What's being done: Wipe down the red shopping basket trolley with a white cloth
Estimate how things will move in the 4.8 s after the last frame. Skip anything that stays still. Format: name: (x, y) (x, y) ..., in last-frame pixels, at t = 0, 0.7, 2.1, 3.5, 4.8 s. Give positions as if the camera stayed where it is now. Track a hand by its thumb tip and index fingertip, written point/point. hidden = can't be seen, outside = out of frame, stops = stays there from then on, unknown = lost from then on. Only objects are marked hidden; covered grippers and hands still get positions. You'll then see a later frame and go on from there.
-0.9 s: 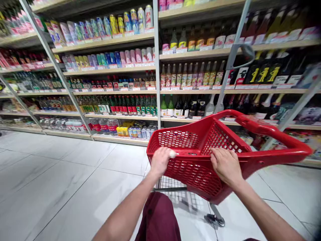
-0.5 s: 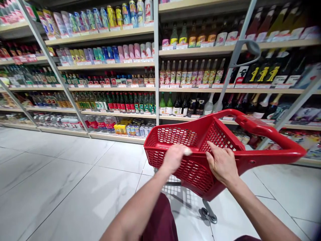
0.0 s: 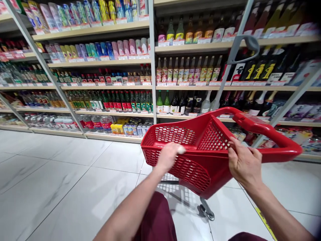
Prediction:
red shopping trolley: (196, 151) (197, 150) (198, 153) (204, 154) (199, 151)
white cloth: (181, 149) (215, 152) (164, 146) (154, 146) hidden
left hand: (181, 152)/(184, 149) (204, 155)/(208, 148) (162, 148)/(168, 144) (160, 152)/(166, 143) (176, 158)/(174, 146)
right hand: (225, 149)/(226, 137) (229, 154)/(225, 142) (232, 160)/(225, 154) (237, 157)/(230, 155) unknown

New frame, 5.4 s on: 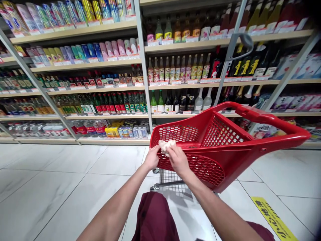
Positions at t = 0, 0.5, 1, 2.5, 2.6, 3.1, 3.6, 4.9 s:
red shopping trolley: (203, 149) (202, 150) (201, 146) (199, 147) (199, 146) (202, 144) (204, 146) (191, 150)
white cloth: (167, 146) (181, 164) (204, 162) (252, 132) (262, 130) (211, 145) (227, 139) (170, 156)
left hand: (156, 158)/(164, 149) (156, 158)/(163, 150) (177, 159)/(184, 148) (175, 158)/(181, 147) (175, 159)/(181, 146) (180, 161)/(185, 147) (172, 164)/(175, 148) (148, 184)/(156, 170)
right hand: (171, 160)/(166, 154) (188, 168)/(180, 163) (209, 167)/(201, 162) (254, 137)/(244, 134) (258, 137)/(249, 132) (232, 148)/(219, 143) (238, 152)/(223, 141) (181, 163)/(169, 159)

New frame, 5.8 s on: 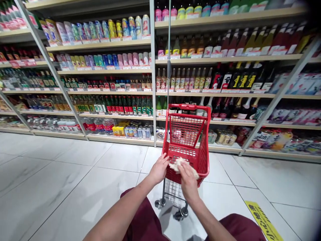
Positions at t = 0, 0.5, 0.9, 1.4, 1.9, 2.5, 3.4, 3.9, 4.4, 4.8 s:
white cloth: (182, 166) (179, 166) (176, 163) (189, 180) (199, 167) (179, 159) (205, 163) (192, 161) (199, 161) (198, 162)
left hand: (165, 170)/(171, 165) (162, 167)/(173, 160) (162, 166)/(172, 159) (166, 168)/(173, 157) (168, 170)/(174, 158) (167, 170)/(173, 157) (165, 171)/(173, 158) (171, 174)/(179, 160) stops
right hand: (186, 176)/(179, 167) (184, 174)/(177, 167) (176, 177)/(170, 172) (193, 186)/(185, 180) (205, 184)/(196, 177) (185, 169)/(177, 163) (205, 174)/(196, 162) (201, 172)/(193, 161) (206, 175)/(198, 163) (204, 174)/(195, 161)

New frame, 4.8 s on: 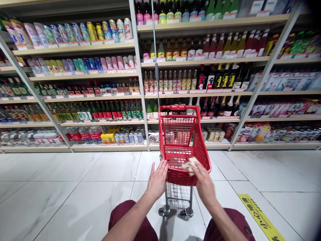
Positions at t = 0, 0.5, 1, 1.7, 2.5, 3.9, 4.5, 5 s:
red shopping trolley: (183, 147) (185, 147) (187, 147) (185, 152) (169, 147) stops
white cloth: (191, 165) (200, 164) (194, 167) (212, 167) (183, 150) (155, 148) (196, 154) (203, 177)
left hand: (164, 180)/(169, 165) (167, 180)/(173, 165) (180, 172)/(177, 170) (187, 164)/(186, 151) (164, 162)/(164, 146) (123, 155)/(126, 139) (162, 162)/(167, 148) (165, 162)/(170, 149)
right hand: (198, 178)/(188, 165) (204, 178)/(195, 165) (205, 179)/(196, 169) (219, 177)/(212, 166) (190, 158)/(185, 151) (163, 154)/(154, 149) (202, 163)/(196, 152) (208, 177)/(202, 171)

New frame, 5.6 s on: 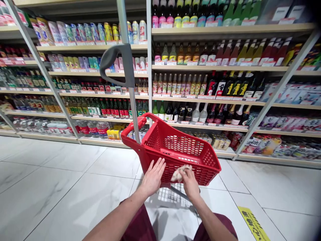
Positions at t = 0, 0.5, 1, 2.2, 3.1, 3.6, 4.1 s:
red shopping trolley: (173, 154) (171, 158) (174, 159) (181, 156) (182, 150) (182, 144) (198, 136)
white cloth: (180, 173) (166, 177) (143, 157) (174, 156) (211, 165) (227, 164) (238, 160)
left hand: (158, 177)/(165, 164) (144, 176)/(150, 162) (134, 178)/(137, 162) (165, 167)/(170, 153) (175, 165)/(181, 152) (181, 158)/(181, 147) (194, 147)/(196, 141)
right hand: (186, 178)/(179, 173) (170, 176)/(164, 172) (149, 163)/(144, 159) (182, 167)/(174, 159) (217, 171)/(209, 163) (232, 168)/(225, 164) (245, 164)/(237, 160)

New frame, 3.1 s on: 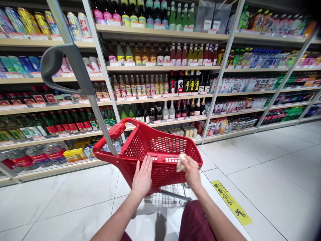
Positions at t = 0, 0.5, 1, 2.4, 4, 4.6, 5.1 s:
red shopping trolley: (153, 157) (153, 150) (168, 137) (271, 178) (249, 181) (235, 173) (247, 181)
white cloth: (182, 163) (195, 157) (202, 150) outside outside outside outside
left hand: (148, 176)/(152, 160) (153, 165)/(153, 154) (165, 149)/(166, 143) (271, 201)/(296, 198) (254, 203)/(276, 202) (247, 200)/(262, 194) unknown
right hand: (187, 167)/(180, 161) (198, 159)/(193, 157) (207, 152)/(201, 150) outside outside (316, 238)/(301, 220) unknown

